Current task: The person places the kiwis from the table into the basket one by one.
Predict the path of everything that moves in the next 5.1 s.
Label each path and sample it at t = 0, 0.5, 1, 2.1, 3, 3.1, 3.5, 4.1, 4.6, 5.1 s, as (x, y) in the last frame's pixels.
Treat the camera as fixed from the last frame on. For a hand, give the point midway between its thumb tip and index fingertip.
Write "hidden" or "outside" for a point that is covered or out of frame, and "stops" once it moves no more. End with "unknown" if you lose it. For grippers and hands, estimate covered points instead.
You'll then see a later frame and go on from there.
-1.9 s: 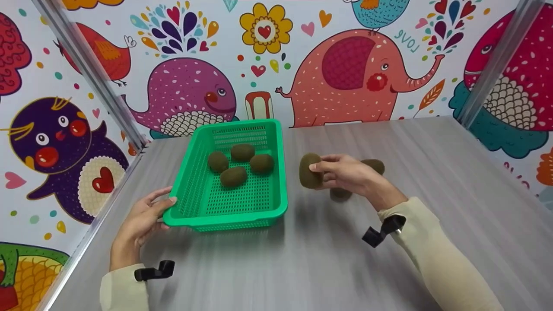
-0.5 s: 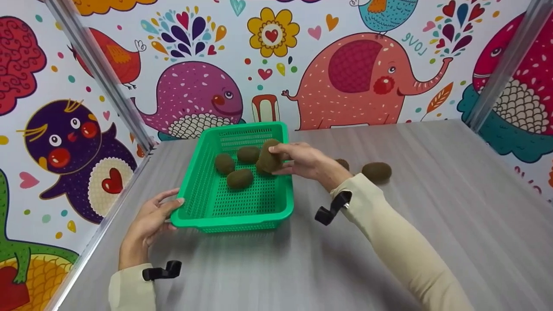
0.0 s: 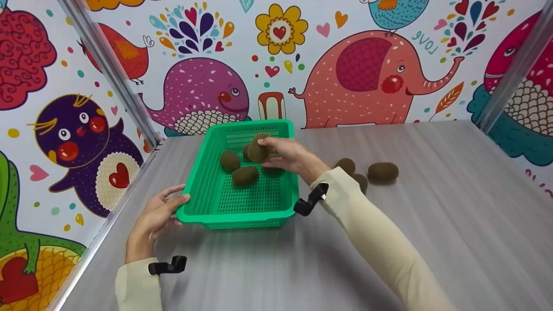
brown kiwi: (259, 148) (253, 148) (256, 157) (249, 156) stops
right hand: (261, 145) (257, 143) (261, 153) (268, 146) (307, 156) (312, 157) (332, 160) (364, 155) (383, 156) (395, 164)

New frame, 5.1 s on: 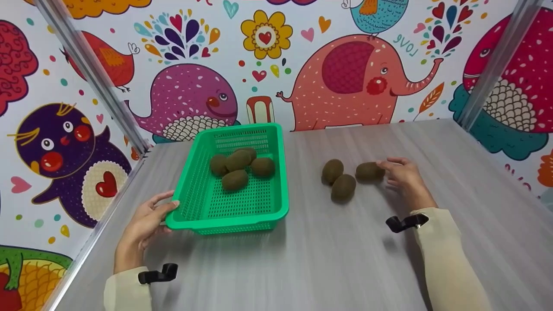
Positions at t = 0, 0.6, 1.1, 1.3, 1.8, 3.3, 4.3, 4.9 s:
brown kiwi: (370, 172) (370, 172) (370, 171) (371, 167) (371, 155) (317, 147) (276, 149) (258, 159)
right hand: (382, 163) (375, 168) (371, 170) (371, 164) (375, 151) (322, 139) (281, 141) (263, 150)

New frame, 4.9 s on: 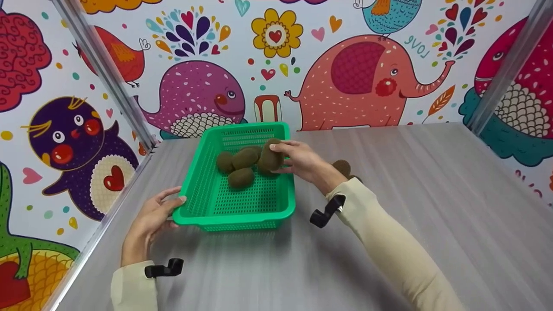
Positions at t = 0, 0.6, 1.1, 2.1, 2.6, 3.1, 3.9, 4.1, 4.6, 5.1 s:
brown kiwi: (271, 155) (260, 162) (261, 203) stops
right hand: (270, 148) (258, 156) (263, 162) (274, 154) (297, 155) (324, 159) (354, 165) (358, 170) (353, 182) (347, 186)

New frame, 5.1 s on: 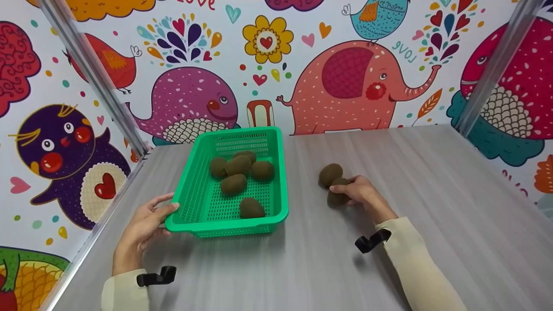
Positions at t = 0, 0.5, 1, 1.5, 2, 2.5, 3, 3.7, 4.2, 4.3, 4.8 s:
brown kiwi: (340, 192) (346, 178) (334, 172) (324, 170) (307, 167) (288, 166) (267, 162) (238, 166) (234, 182) (233, 184) (237, 187)
right hand: (339, 189) (347, 177) (336, 171) (326, 169) (308, 164) (288, 163) (266, 157) (235, 163) (233, 179) (233, 181) (238, 184)

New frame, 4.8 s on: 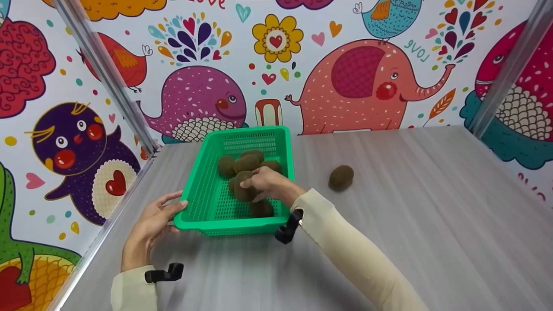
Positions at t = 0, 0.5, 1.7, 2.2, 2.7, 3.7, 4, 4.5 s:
brown kiwi: (245, 186) (221, 216) stops
right hand: (246, 183) (249, 177) (296, 166) (321, 165) (339, 161) (349, 170) (347, 173) (340, 175)

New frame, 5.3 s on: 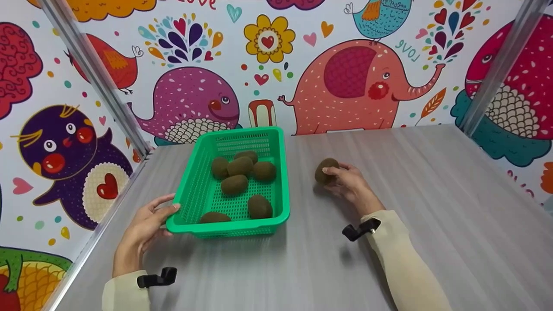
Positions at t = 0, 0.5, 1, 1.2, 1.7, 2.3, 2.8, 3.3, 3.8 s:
brown kiwi: (327, 171) (323, 163) (311, 153) (303, 148) (284, 147) (255, 164) (242, 183) (243, 191) (228, 206)
right hand: (329, 170) (326, 162) (314, 150) (305, 144) (282, 144) (251, 160) (241, 182) (241, 190) (241, 189)

